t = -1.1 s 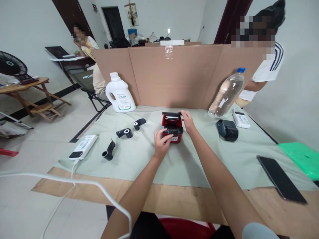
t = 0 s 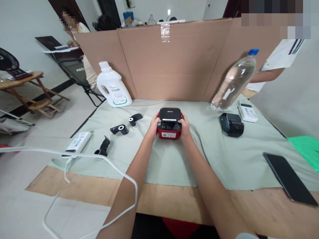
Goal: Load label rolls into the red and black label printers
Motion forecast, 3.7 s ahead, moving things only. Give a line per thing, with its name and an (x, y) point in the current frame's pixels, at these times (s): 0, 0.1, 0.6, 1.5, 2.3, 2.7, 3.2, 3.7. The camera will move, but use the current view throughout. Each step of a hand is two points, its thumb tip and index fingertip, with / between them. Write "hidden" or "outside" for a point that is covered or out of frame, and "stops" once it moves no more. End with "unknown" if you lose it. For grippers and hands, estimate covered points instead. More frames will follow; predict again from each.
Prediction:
black label roll with white core: (121, 129) (121, 129) (121, 129) (121, 129) (120, 129) (122, 131) (120, 137) (120, 137)
left hand: (161, 121)/(163, 111) (161, 121)/(163, 111) (160, 119)/(162, 112) (151, 115)/(153, 112) (129, 131)/(126, 125) (123, 133)/(123, 128) (106, 151)/(97, 153) (161, 123)/(161, 120)
right hand: (179, 121)/(179, 112) (179, 121)/(179, 112) (180, 120)/(179, 114) (182, 120)/(180, 115) (182, 120)/(180, 116) (182, 120)/(180, 116) (181, 120)/(180, 116) (179, 129)/(179, 119)

